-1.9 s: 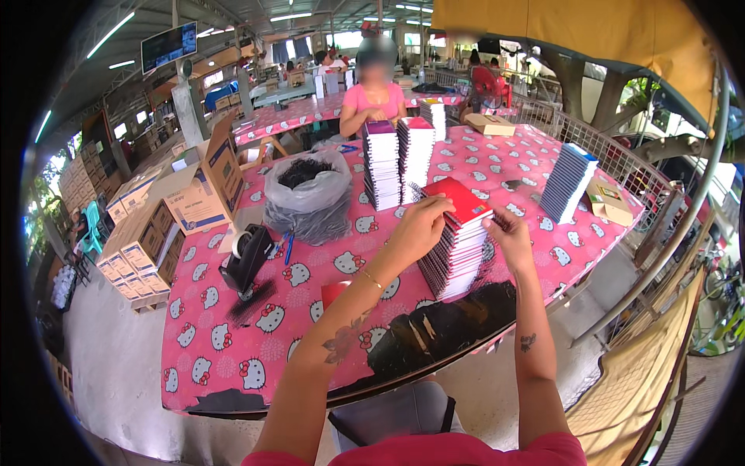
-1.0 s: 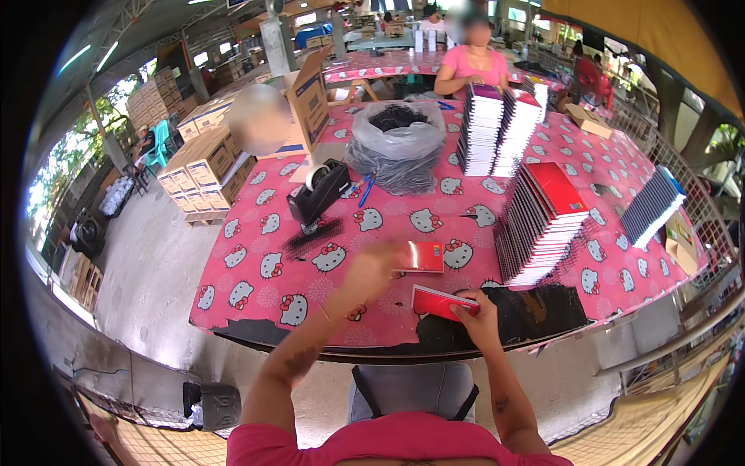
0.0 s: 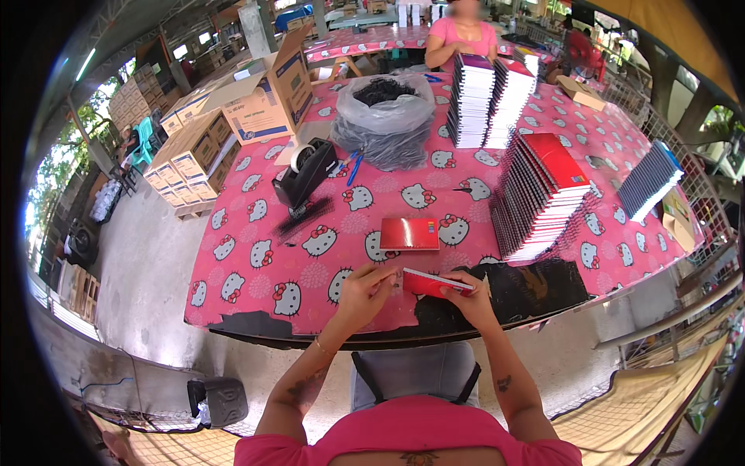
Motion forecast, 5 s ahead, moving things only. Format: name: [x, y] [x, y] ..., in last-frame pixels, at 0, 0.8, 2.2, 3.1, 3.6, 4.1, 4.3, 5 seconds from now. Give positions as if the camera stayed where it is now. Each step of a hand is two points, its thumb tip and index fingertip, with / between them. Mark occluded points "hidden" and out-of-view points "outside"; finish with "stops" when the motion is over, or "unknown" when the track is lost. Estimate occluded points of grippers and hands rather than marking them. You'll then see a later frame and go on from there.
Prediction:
red notebook: [436, 285] [436, 284] [440, 282] [435, 294] [432, 291] [438, 289] [428, 285] [421, 280]
black spiral coil: [391, 283] [392, 282] [402, 256] hidden hidden hidden [420, 275] [421, 271]
left hand: [392, 280]/[395, 268] [391, 267]/[384, 279] [420, 306]/[410, 266] [439, 299]/[417, 249] [437, 308]/[431, 265] [456, 305]/[439, 257] [455, 312]/[442, 266] [456, 323]/[449, 280]

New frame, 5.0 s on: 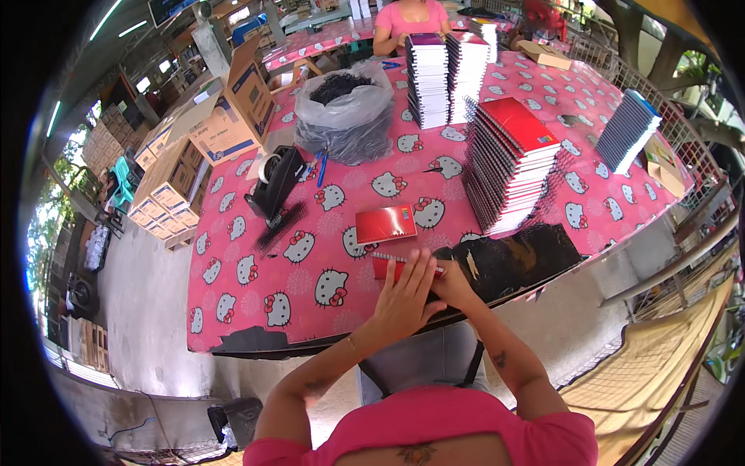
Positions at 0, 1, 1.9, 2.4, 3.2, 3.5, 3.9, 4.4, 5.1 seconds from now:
red notebook: [405, 269] [433, 279] [521, 120] stops
red notebook: [385, 224] [385, 224] [388, 224] [422, 274] [418, 272] [416, 271] [417, 274] [422, 275] [425, 281]
black spiral coil: [402, 260] [433, 268] [502, 126] stops
left hand: [444, 307]/[429, 264] [429, 276]/[426, 263] [377, 245]/[380, 229] [401, 267]/[406, 251] [366, 267]/[367, 263] [372, 271]/[370, 260] [375, 270]/[372, 262] [402, 284]/[385, 250] [426, 297]/[405, 251]
right hand: [422, 278]/[418, 266] [446, 266]/[451, 254] [533, 105]/[540, 86] [434, 275]/[432, 251] [426, 276]/[426, 263] stops

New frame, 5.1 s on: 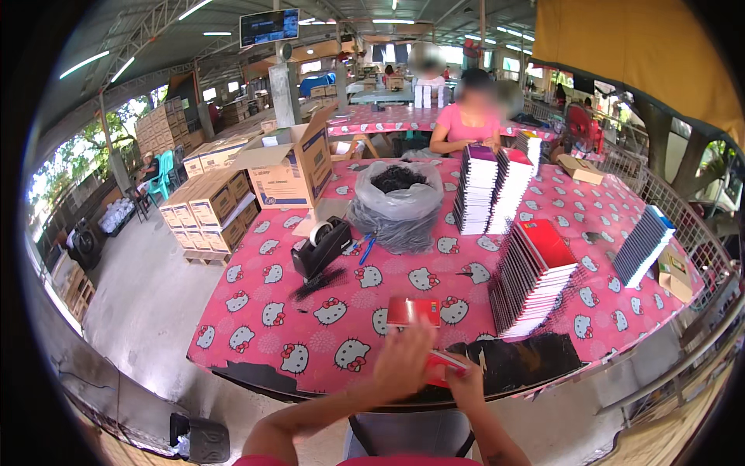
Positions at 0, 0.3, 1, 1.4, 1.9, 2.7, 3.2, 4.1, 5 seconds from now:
red notebook: [440, 367] [439, 369] [434, 355] [432, 357] [441, 362] [495, 300] [551, 244] stops
red notebook: [413, 311] [413, 311] [413, 311] [413, 311] [413, 311] [413, 311] [413, 311] [437, 355] [433, 348]
black spiral coil: hidden hidden [435, 346] [434, 347] [441, 356] [493, 302] [536, 246] stops
left hand: [439, 379]/[431, 338] [444, 378]/[434, 334] [449, 397]/[447, 361] [449, 387]/[450, 358] [443, 363]/[447, 352] [476, 305]/[490, 291] [509, 260]/[524, 244] [326, 283]/[323, 280] [413, 368]/[409, 345]
right hand: [442, 366]/[443, 354] [438, 368]/[439, 357] [443, 363]/[442, 349] [437, 367]/[438, 355] [456, 367]/[456, 355] [535, 320]/[557, 301] [576, 275]/[589, 257] [447, 360]/[452, 352] [442, 353]/[441, 341]

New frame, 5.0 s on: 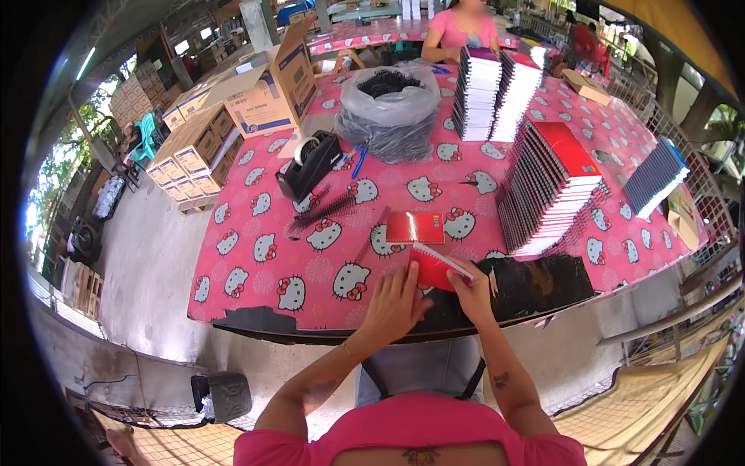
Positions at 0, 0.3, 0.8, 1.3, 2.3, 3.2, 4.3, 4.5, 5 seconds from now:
red notebook: [439, 268] [437, 269] [442, 276] [442, 275] [441, 278] [433, 284] [429, 292] [434, 283] [427, 282]
black spiral coil: [372, 234] [373, 230] [399, 265] [400, 264] [405, 262] hidden hidden hidden [411, 263]
left hand: [418, 291]/[412, 266] [372, 244]/[367, 228] [392, 265]/[394, 252] [398, 262]/[399, 250] [409, 268]/[409, 255] [419, 277]/[410, 250] [431, 281]/[406, 228] [434, 305]/[416, 252] [439, 303]/[422, 260]
right hand: [449, 273]/[447, 259] [448, 272]/[448, 258] [449, 280]/[446, 265] [448, 279]/[444, 266] [446, 283]/[439, 270] [439, 282]/[435, 268] [426, 290]/[422, 279] stops

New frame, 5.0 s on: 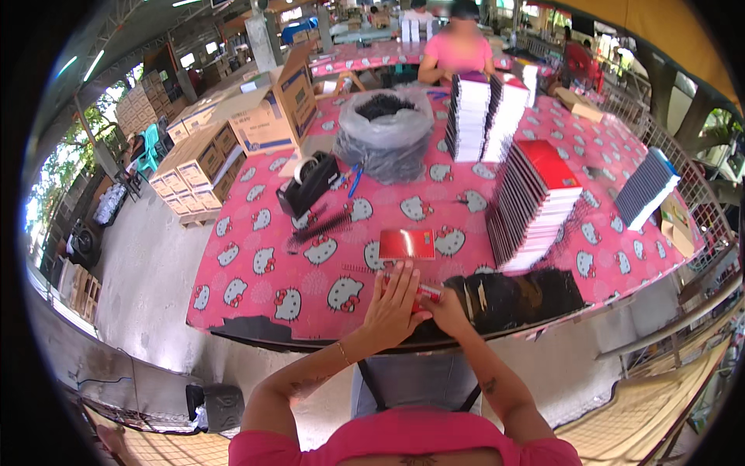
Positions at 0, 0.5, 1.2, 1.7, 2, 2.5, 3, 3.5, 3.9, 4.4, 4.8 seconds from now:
red notebook: [417, 296] [412, 299] [411, 306] [412, 305] [420, 300] [453, 261] [554, 160] [547, 160] stops
black spiral coil: [402, 277] [404, 282] [406, 288] [410, 290] [421, 290] [445, 247] [538, 161] stops
left hand: [428, 316]/[412, 275] [425, 319]/[411, 279] [420, 306]/[418, 283] [420, 301]/[420, 285] [421, 302]/[421, 290] [452, 268]/[455, 246] [445, 241]/[449, 228] [448, 329]/[445, 291] stops
right hand: [419, 302]/[414, 290] [416, 299]/[409, 286] [412, 304]/[409, 295] [417, 305]/[414, 290] [437, 298]/[433, 291] [468, 273]/[484, 248] [568, 163]/[566, 147] [564, 269]/[575, 257] [431, 268]/[430, 261] [427, 280]/[424, 274] [438, 300]/[435, 296]

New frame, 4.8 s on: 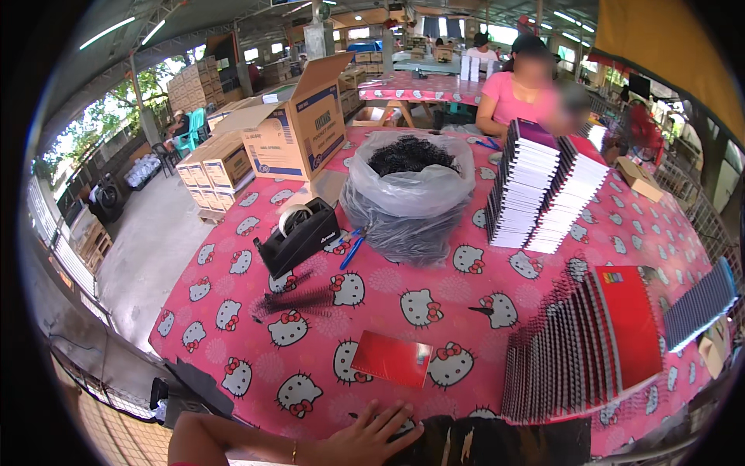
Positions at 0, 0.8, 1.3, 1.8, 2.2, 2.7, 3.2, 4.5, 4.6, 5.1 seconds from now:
red notebook: [392, 359] [392, 359] [390, 357] [381, 366] [374, 407] [384, 402] [382, 398] [412, 398] [410, 397] [403, 394]
black spiral coil: hidden [418, 432] [296, 330] [277, 335] [277, 335] [277, 335] [277, 334] [308, 404] [315, 405] [329, 384]
left hand: outside/[422, 426] [404, 442]/[416, 419] [322, 367]/[312, 342] [333, 389]/[329, 363] [343, 395]/[354, 383] [351, 396]/[356, 376] [292, 337]/[281, 331] [330, 416]/[334, 409] [328, 404]/[327, 390] [337, 382]/[340, 365]
right hand: [426, 408]/[425, 399] [447, 425]/[462, 391] [397, 392]/[406, 335] [391, 400]/[394, 346] [390, 409]/[399, 365] [389, 403]/[394, 389] [390, 406]/[392, 396] [417, 407]/[422, 392] [415, 409]/[421, 394] [407, 407]/[412, 392]

